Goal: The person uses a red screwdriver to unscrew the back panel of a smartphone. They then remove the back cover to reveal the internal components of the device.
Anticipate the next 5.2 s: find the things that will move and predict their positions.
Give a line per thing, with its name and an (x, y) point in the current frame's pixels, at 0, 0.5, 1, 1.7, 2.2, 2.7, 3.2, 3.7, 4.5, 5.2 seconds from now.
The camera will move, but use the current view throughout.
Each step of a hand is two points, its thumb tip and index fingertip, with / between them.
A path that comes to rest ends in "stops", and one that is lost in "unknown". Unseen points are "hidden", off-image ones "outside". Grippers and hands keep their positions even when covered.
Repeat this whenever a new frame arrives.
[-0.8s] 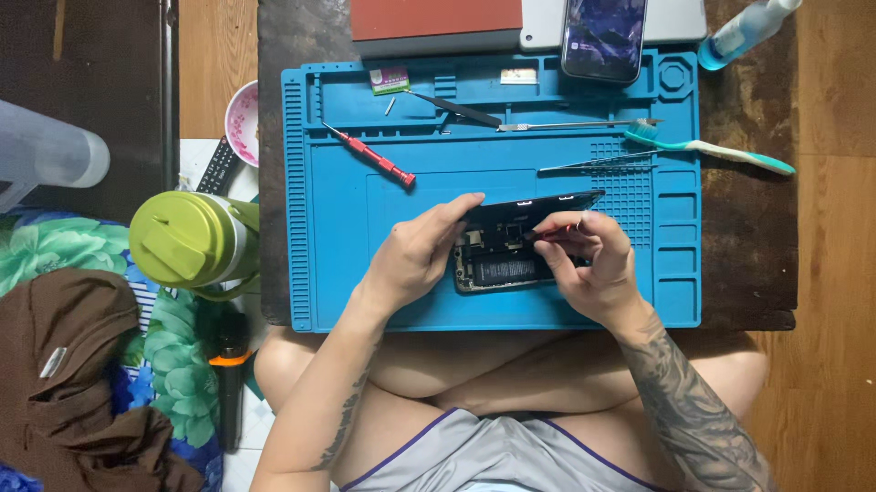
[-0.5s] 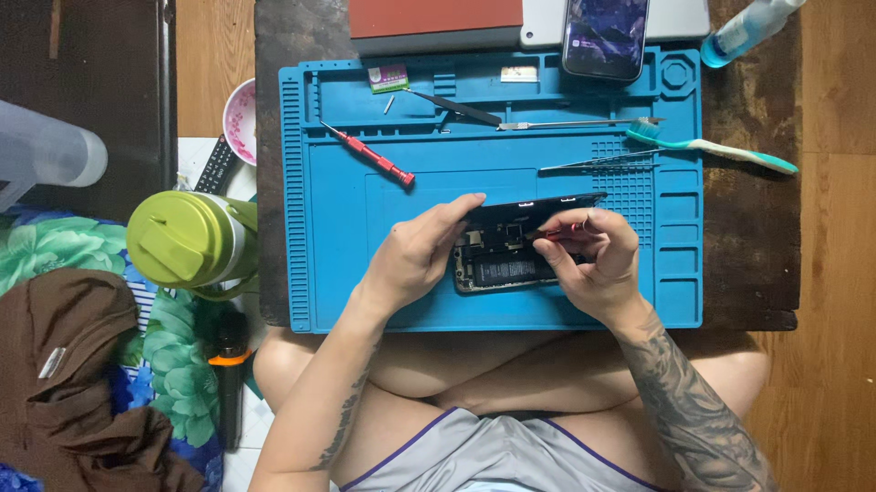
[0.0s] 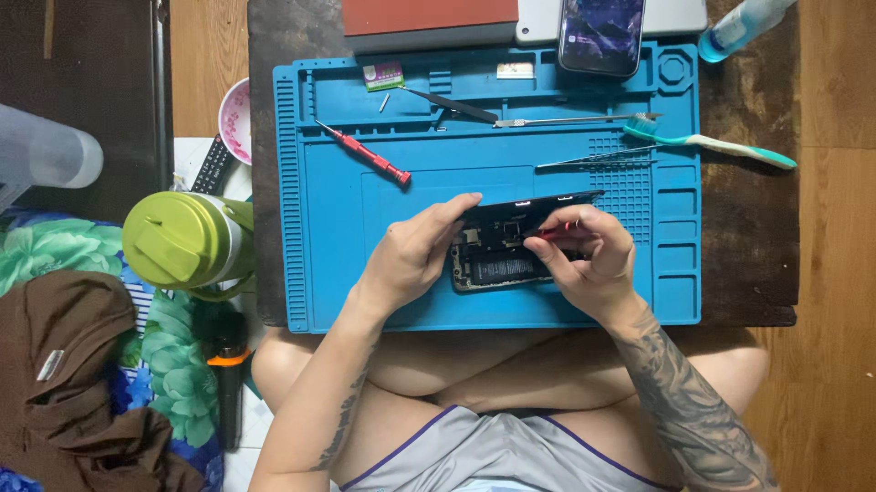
red precision screwdriver: (558, 232) (552, 237) (559, 232) (662, 215) (664, 212) (791, 139) (777, 164) (833, 228) (760, 228) (558, 220)
left hand: (457, 231)/(482, 196) (457, 231)/(480, 199) (457, 231)/(480, 199) (455, 229)/(477, 194) (455, 229)/(477, 196) (454, 243)/(477, 220) (456, 245)/(475, 219) (456, 239)/(472, 208) (454, 232)/(473, 199) (458, 229)/(478, 193)
right hand: (539, 243)/(588, 213) (532, 250)/(555, 224) (557, 244)/(554, 230) (648, 228)/(671, 203) (629, 228)/(678, 199) (693, 162)/(779, 141) (688, 195)/(760, 165) (813, 215)/(835, 216) (712, 221)/(740, 222) (530, 241)/(594, 193)

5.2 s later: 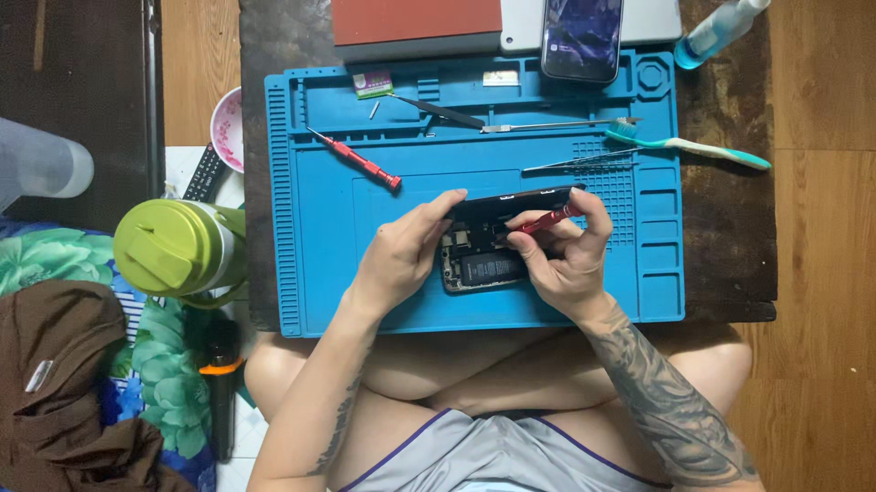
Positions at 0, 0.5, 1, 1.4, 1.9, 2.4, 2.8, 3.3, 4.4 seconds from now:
red precision screwdriver: (542, 221) (521, 240) (514, 231) (515, 236) (706, 209) (764, 162) (758, 159) (810, 176) (549, 245)
right hand: (516, 242)/(576, 195) (498, 249)/(507, 222) (516, 243)/(505, 229) (516, 246)/(508, 233) (680, 214)/(704, 200) (685, 185)/(758, 167) (675, 195)/(748, 166) (766, 178)/(791, 173) (541, 250)/(545, 211)

